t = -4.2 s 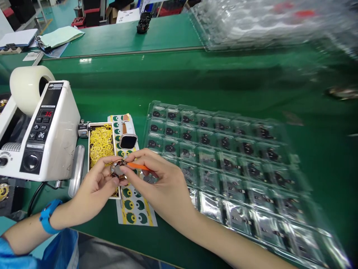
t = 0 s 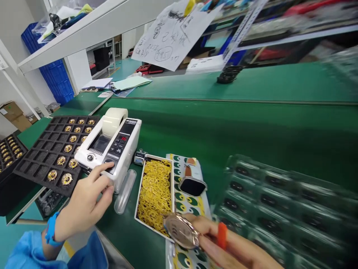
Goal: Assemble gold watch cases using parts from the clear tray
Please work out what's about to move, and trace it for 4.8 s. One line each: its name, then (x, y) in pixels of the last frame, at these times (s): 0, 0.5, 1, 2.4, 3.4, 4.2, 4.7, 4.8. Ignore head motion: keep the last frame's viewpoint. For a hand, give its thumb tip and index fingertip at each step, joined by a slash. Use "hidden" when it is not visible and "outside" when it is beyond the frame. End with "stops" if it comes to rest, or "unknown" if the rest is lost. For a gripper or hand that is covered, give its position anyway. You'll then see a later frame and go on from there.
gold watch case: hidden (177, 223) (175, 225) (177, 229) (176, 232) (175, 237) (151, 218) (139, 216)
orange plastic stick: hidden (213, 225) (212, 226) (210, 226) (217, 226) (228, 234) (220, 227) (198, 222)

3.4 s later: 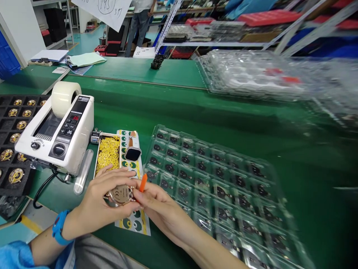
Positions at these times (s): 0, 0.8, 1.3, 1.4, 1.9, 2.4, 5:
gold watch case: (120, 195) (120, 199) (103, 191) (93, 192) (88, 198) (88, 200) (228, 119)
orange plastic stick: (143, 183) (149, 186) (146, 181) (134, 181) (133, 174) (136, 174) (194, 152)
left hand: (138, 201)/(139, 186) (127, 196)/(132, 185) (112, 188)/(114, 178) (102, 189)/(103, 179) (98, 196)/(98, 184) (98, 196)/(99, 186) (139, 184)/(146, 170)
right hand: (134, 189)/(124, 198) (124, 192)/(133, 200) (124, 185)/(130, 193) (119, 186)/(127, 193) (118, 179)/(126, 186) (112, 181)/(131, 188) (207, 136)/(164, 145)

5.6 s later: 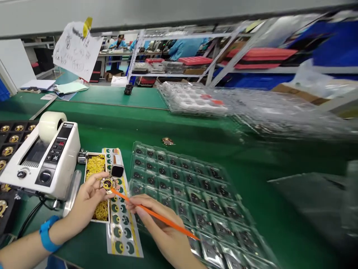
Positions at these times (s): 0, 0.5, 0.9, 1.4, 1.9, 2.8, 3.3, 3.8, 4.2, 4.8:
gold watch case: (108, 185) (108, 186) (113, 189) (113, 194) (111, 199) (117, 205) (116, 201) (116, 203) (117, 204) (101, 173)
orange plastic stick: (154, 214) (130, 229) (147, 226) (136, 230) (162, 228) (134, 213) (138, 214) (133, 215) (132, 216) (141, 220)
left hand: (110, 188)/(111, 175) (109, 189)/(111, 176) (116, 195)/(117, 181) (115, 196)/(118, 185) (119, 205)/(118, 199) (118, 216)/(128, 197) (116, 214)/(123, 192) (118, 214)/(125, 194) (118, 218)/(128, 191) (99, 187)/(102, 167)
right hand: (137, 205)/(128, 206) (132, 227)/(115, 218) (132, 212)/(123, 197) (137, 227)/(117, 214) (147, 211)/(132, 210) (127, 202)/(124, 208) (126, 200)/(124, 200) (125, 200)/(122, 203) (126, 201)/(123, 204) (122, 211)/(124, 220)

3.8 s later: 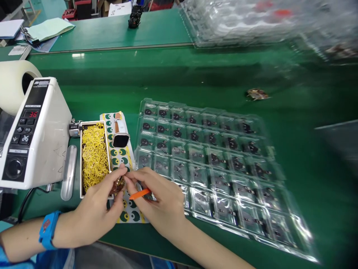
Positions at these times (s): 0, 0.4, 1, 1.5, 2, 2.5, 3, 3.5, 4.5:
gold watch case: (117, 185) (119, 188) (93, 155) (113, 174) (97, 157) (95, 158) (106, 170) (110, 170) (123, 174)
orange plastic stick: (140, 194) (138, 194) (151, 200) (145, 198) (151, 222) (136, 204) (256, 142) (217, 147) (158, 174)
small round watch part: hidden hidden hidden hidden hidden hidden (235, 140) (206, 150) (126, 177)
left hand: (121, 193)/(129, 169) (121, 196)/(133, 168) (94, 168)/(96, 143) (111, 184)/(120, 160) (96, 167)/(101, 145) (94, 168)/(101, 147) (102, 180)/(113, 161) (113, 181)/(119, 165) (121, 184)/(125, 160)
right hand: (129, 177)/(125, 181) (130, 178)/(126, 182) (125, 191)/(128, 201) (123, 184)/(122, 179) (125, 191)/(117, 194) (121, 192)/(120, 199) (241, 142)/(231, 139) (199, 145)/(199, 150) (131, 173)/(134, 185)

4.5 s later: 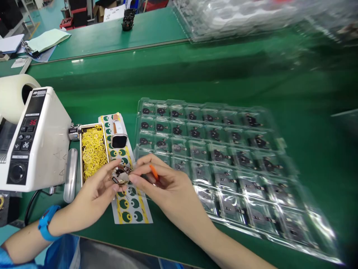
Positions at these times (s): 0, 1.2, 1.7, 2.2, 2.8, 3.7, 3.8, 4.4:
gold watch case: (121, 175) (120, 180) (119, 180) (115, 183) stops
orange plastic stick: (154, 173) (137, 181) (137, 178) (154, 212) (145, 197) (144, 197) (145, 198) (144, 200)
left hand: (120, 184)/(123, 161) (124, 182)/(123, 172) (121, 183)/(125, 174) (124, 185)/(111, 180) (117, 186)/(122, 177) (117, 187)/(124, 176) (117, 188)/(125, 177) (118, 189)/(125, 179)
right hand: (128, 173)/(132, 184) (130, 177)/(127, 183) (124, 175)/(130, 188) (131, 194)/(121, 192) (126, 184)/(120, 182) (125, 185)/(119, 182) (124, 183)/(120, 182) (123, 186)/(119, 185)

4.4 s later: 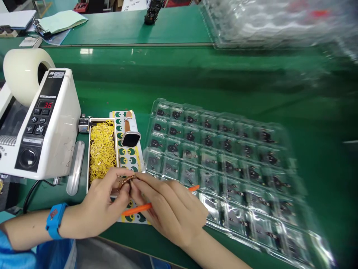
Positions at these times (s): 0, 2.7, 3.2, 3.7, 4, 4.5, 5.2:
gold watch case: (126, 182) hidden hidden (112, 194) (112, 207) (116, 213) (113, 203)
orange plastic stick: (160, 203) hidden hidden (128, 189) (130, 197) (130, 200) (130, 193)
left hand: (129, 187)/(137, 178) outside/(9, 205) (8, 185)/(33, 184) (24, 203)/(31, 221) (106, 221)/(97, 247) (115, 209)/(110, 232) (88, 188)/(80, 207)

